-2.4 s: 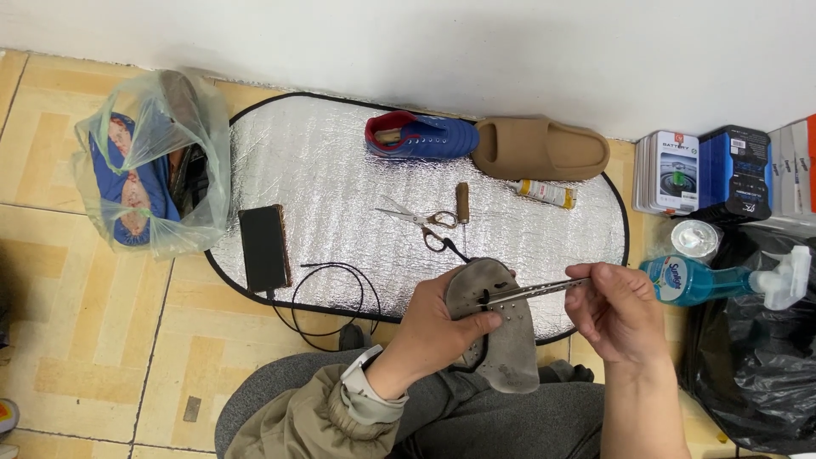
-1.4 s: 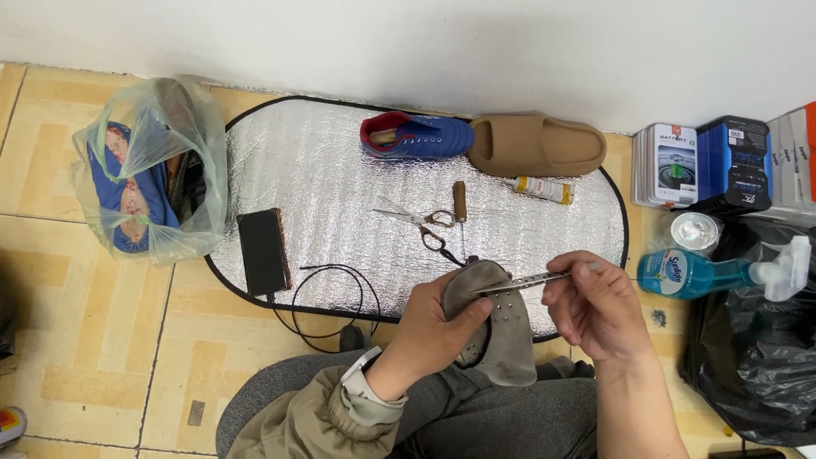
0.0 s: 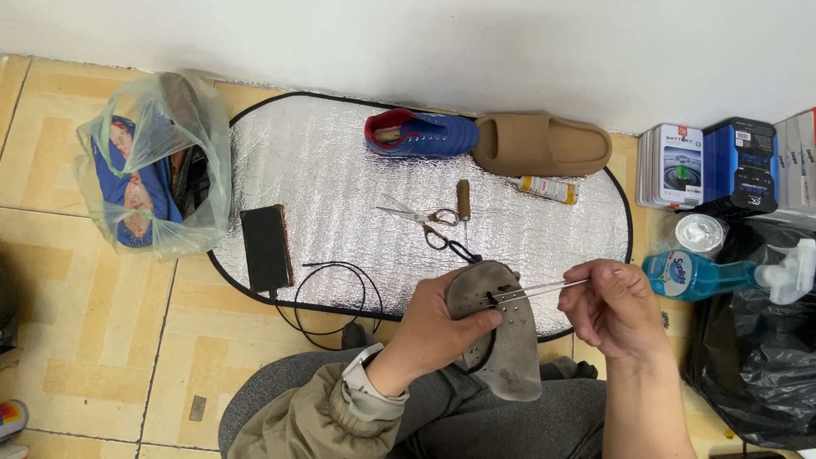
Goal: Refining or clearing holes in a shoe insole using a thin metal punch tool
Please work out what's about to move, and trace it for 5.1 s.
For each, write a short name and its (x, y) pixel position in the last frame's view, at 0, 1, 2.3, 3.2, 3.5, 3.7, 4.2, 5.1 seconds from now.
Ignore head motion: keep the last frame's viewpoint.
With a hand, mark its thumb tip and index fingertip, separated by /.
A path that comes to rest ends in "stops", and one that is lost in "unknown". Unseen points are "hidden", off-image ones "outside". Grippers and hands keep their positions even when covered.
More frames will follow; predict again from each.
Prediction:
thin metal tweezers: (548, 287) (531, 283) (536, 288) (535, 285) (542, 286) (544, 282) (547, 291) (542, 281)
right hand: (609, 270)/(574, 279) (586, 265)/(559, 268) (598, 256)/(564, 263) (590, 268)/(562, 267) (608, 268)/(578, 282) (594, 265)/(564, 267) (596, 283)/(573, 279) (601, 271)/(573, 268)

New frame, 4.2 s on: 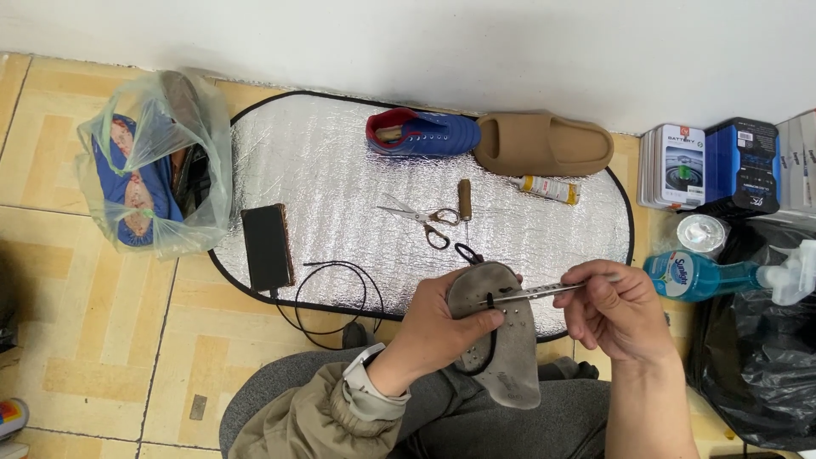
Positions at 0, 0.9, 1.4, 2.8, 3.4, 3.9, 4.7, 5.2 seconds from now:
thin metal tweezers: (548, 291) (543, 280) (550, 281) (542, 280) (548, 286) (535, 279) (543, 282) (541, 291)
right hand: (598, 283)/(575, 278) (602, 270)/(575, 267) (597, 271)/(571, 270) (597, 260)/(568, 272) (606, 267)/(576, 274) (595, 256)/(567, 265) (594, 263)/(568, 272) (605, 269)/(574, 273)

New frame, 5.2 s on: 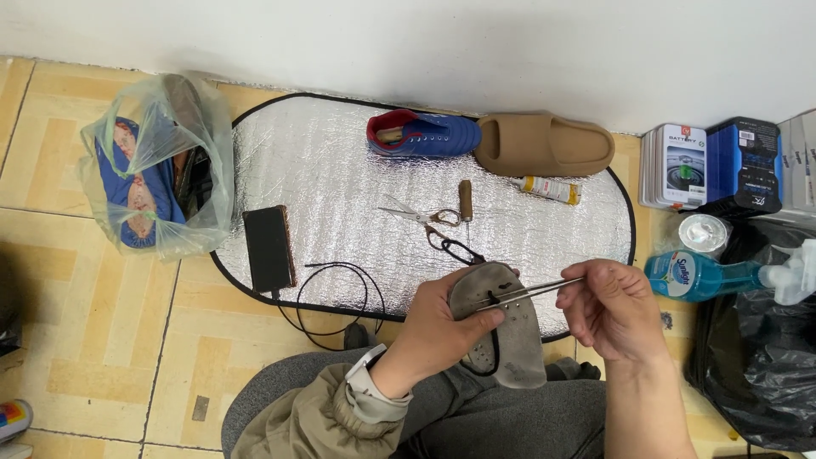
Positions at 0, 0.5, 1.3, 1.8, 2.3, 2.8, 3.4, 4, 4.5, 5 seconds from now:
thin metal tweezers: (541, 291) (537, 291) (529, 277) (536, 284) (541, 286) (547, 286) (544, 284) (532, 285) stops
right hand: (604, 269)/(574, 273) (603, 267)/(574, 277) (584, 257)/(562, 265) (603, 266)/(577, 273) (593, 277)/(572, 272) (613, 263)/(581, 270) (608, 256)/(576, 267) (597, 263)/(566, 268) (591, 267)/(563, 255) (592, 267)/(570, 262)

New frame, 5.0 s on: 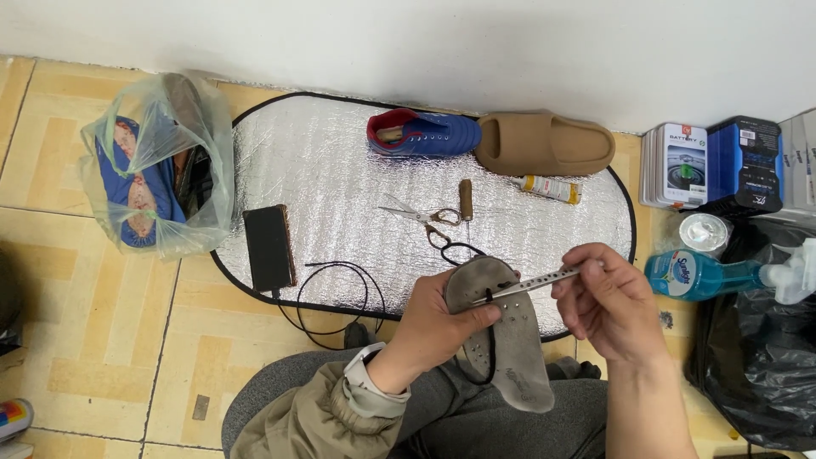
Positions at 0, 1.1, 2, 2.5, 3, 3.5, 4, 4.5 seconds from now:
grey insole with black cord: (502, 329) (495, 306) (505, 320) (508, 320) (504, 317) (502, 304) (504, 320) (500, 330)
thin metal tweezers: (538, 282) (550, 277) (548, 280) (558, 280) (559, 285) (549, 277) (553, 282) (551, 293)
right hand: (593, 266)/(571, 261) (600, 256)/(582, 257) (595, 257)/(555, 272) (582, 269)/(553, 274) (590, 270)/(566, 275) (580, 258)/(554, 264) (578, 275)/(552, 272) (577, 296)/(560, 289)

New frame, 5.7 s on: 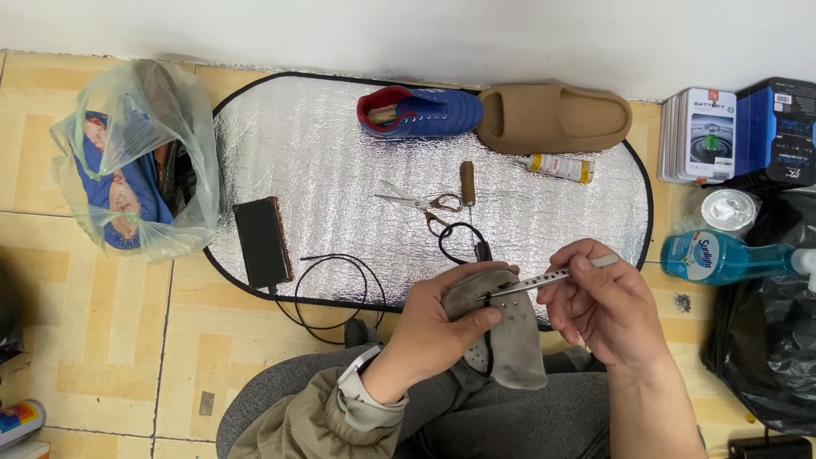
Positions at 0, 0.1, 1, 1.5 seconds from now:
right hand: (584, 260)/(561, 263) (590, 282)/(564, 276) (590, 254)/(561, 262) (591, 269)/(561, 271)

